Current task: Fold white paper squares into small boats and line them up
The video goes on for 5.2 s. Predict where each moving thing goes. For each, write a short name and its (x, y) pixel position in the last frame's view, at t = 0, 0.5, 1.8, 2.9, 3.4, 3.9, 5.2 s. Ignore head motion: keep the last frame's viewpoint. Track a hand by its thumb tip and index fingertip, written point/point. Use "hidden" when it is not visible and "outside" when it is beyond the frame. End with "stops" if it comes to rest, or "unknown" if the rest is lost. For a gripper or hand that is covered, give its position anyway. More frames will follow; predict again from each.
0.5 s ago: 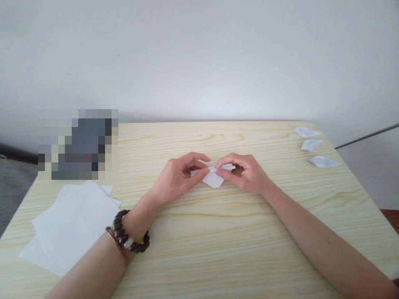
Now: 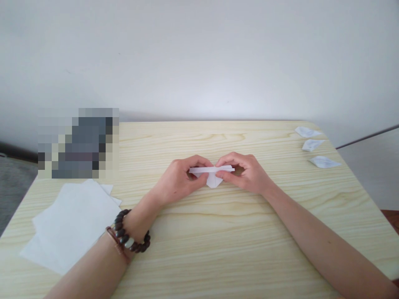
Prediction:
partly folded white paper boat: (213, 174) (213, 176) (213, 172) (212, 176) (213, 175) (214, 173) (209, 159)
left hand: (209, 175)/(212, 171) (212, 174)/(213, 170) (208, 175)/(211, 168) (211, 170)/(209, 168) (213, 171)/(210, 169) (209, 168)/(213, 173) (200, 167)/(206, 166)
right hand: (217, 175)/(217, 169) (219, 174)/(213, 174) (222, 173)/(216, 168) (223, 175)/(217, 174) (218, 171)/(221, 177) (221, 170)/(222, 176) (219, 166)/(215, 167)

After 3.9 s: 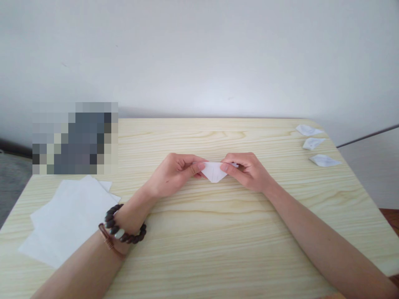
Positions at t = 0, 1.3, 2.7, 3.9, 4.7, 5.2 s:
partly folded white paper boat: (214, 170) (209, 156) stops
left hand: (209, 166)/(213, 170) (200, 164)/(206, 163) (199, 159)/(200, 160) (191, 162)/(209, 164) (192, 163)/(198, 166) (202, 163)/(205, 159)
right hand: (221, 167)/(222, 174) (218, 163)/(215, 164) (222, 161)/(213, 156) (229, 161)/(213, 166) (232, 161)/(222, 164) (220, 165)/(215, 161)

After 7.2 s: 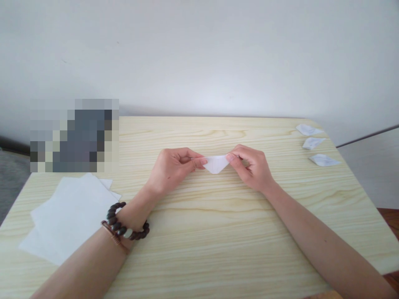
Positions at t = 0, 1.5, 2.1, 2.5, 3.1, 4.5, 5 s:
partly folded white paper boat: (216, 164) (216, 168) (216, 163) (213, 161) (212, 164) (212, 164) (205, 162)
left hand: (208, 161)/(205, 163) (212, 177)/(212, 168) (212, 174)/(205, 162) (208, 162)/(205, 162) (204, 163)/(207, 164) (203, 163)/(208, 165) (208, 169)/(211, 158)
right hand: (228, 157)/(231, 167) (224, 161)/(221, 161) (226, 163)/(218, 158) (221, 167)/(218, 161) (224, 166)/(219, 166) (223, 167)/(221, 169) (225, 160)/(226, 153)

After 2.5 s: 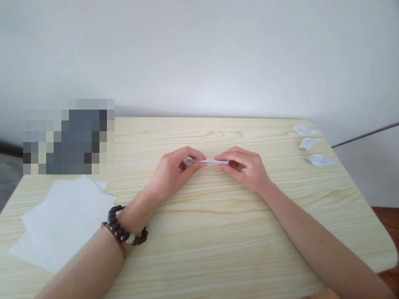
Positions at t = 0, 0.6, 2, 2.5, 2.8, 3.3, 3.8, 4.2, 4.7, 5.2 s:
partly folded white paper boat: (211, 162) (209, 165) (209, 165) (202, 163) (200, 170) (197, 175) (210, 163) stops
left hand: (205, 163)/(202, 163) (201, 164)/(205, 165) (201, 165)/(206, 166) (206, 170)/(208, 160) (206, 178)/(211, 167) (211, 174)/(210, 175) (212, 176)/(211, 160) (204, 166)/(205, 160) (204, 165)/(200, 161) (205, 164)/(201, 159)
right hand: (219, 168)/(216, 162) (222, 167)/(217, 167) (220, 168)/(218, 170) (223, 161)/(224, 154) (221, 165)/(221, 163) (220, 171)/(218, 169) (228, 157)/(229, 153) (221, 169)/(219, 166) stops

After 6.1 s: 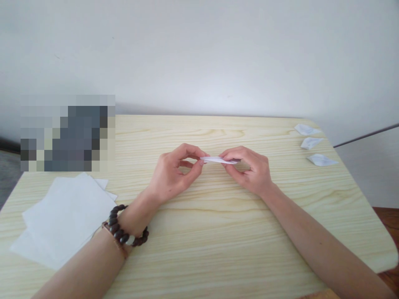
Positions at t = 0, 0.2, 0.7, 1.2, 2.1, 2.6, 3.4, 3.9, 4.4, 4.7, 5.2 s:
partly folded white paper boat: (217, 159) (218, 158) (222, 159) (224, 163) (225, 161) (225, 161) (226, 159) (225, 160) (223, 159) (225, 157) (215, 151)
left hand: (205, 164)/(203, 158) (203, 156)/(205, 159) (210, 164)/(212, 166) (211, 173)/(211, 176) (210, 171)/(211, 175) (208, 172)/(210, 175) (208, 170)/(210, 175) (206, 172)/(207, 175) (202, 169)/(204, 172) (208, 170)/(207, 170) (191, 154)/(194, 154)
right hand: (226, 164)/(223, 163) (227, 162)/(226, 161) (228, 161)/(226, 159) (228, 165)/(226, 163) (229, 163)/(228, 160) (229, 164)/(227, 161) (229, 163)/(228, 158) (229, 163)/(226, 160) (228, 164)/(224, 161) (229, 162)/(225, 157) (225, 156)/(228, 148)

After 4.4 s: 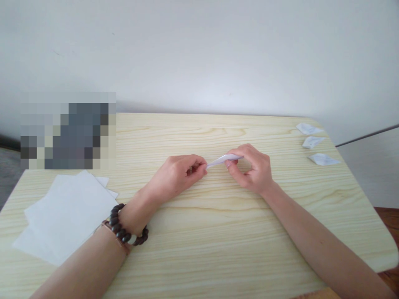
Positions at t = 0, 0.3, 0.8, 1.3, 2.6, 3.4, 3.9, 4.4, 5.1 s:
partly folded white paper boat: (224, 158) (227, 156) (216, 150) (210, 156) (198, 165) stops
left hand: (203, 168)/(205, 170) (209, 169)/(208, 169) (192, 153)/(195, 153) (201, 160)/(201, 158) (207, 165)/(207, 164) (212, 168)/(207, 167) (212, 166)/(210, 170) (213, 167)/(210, 171) (211, 166)/(209, 163)
right hand: (229, 163)/(225, 159) (230, 161)/(227, 156) (226, 155)/(229, 146) (226, 159)/(227, 155) (223, 165)/(222, 166) (224, 165)/(222, 166) (224, 167)/(222, 167) (222, 166)/(222, 165) (223, 168)/(221, 169)

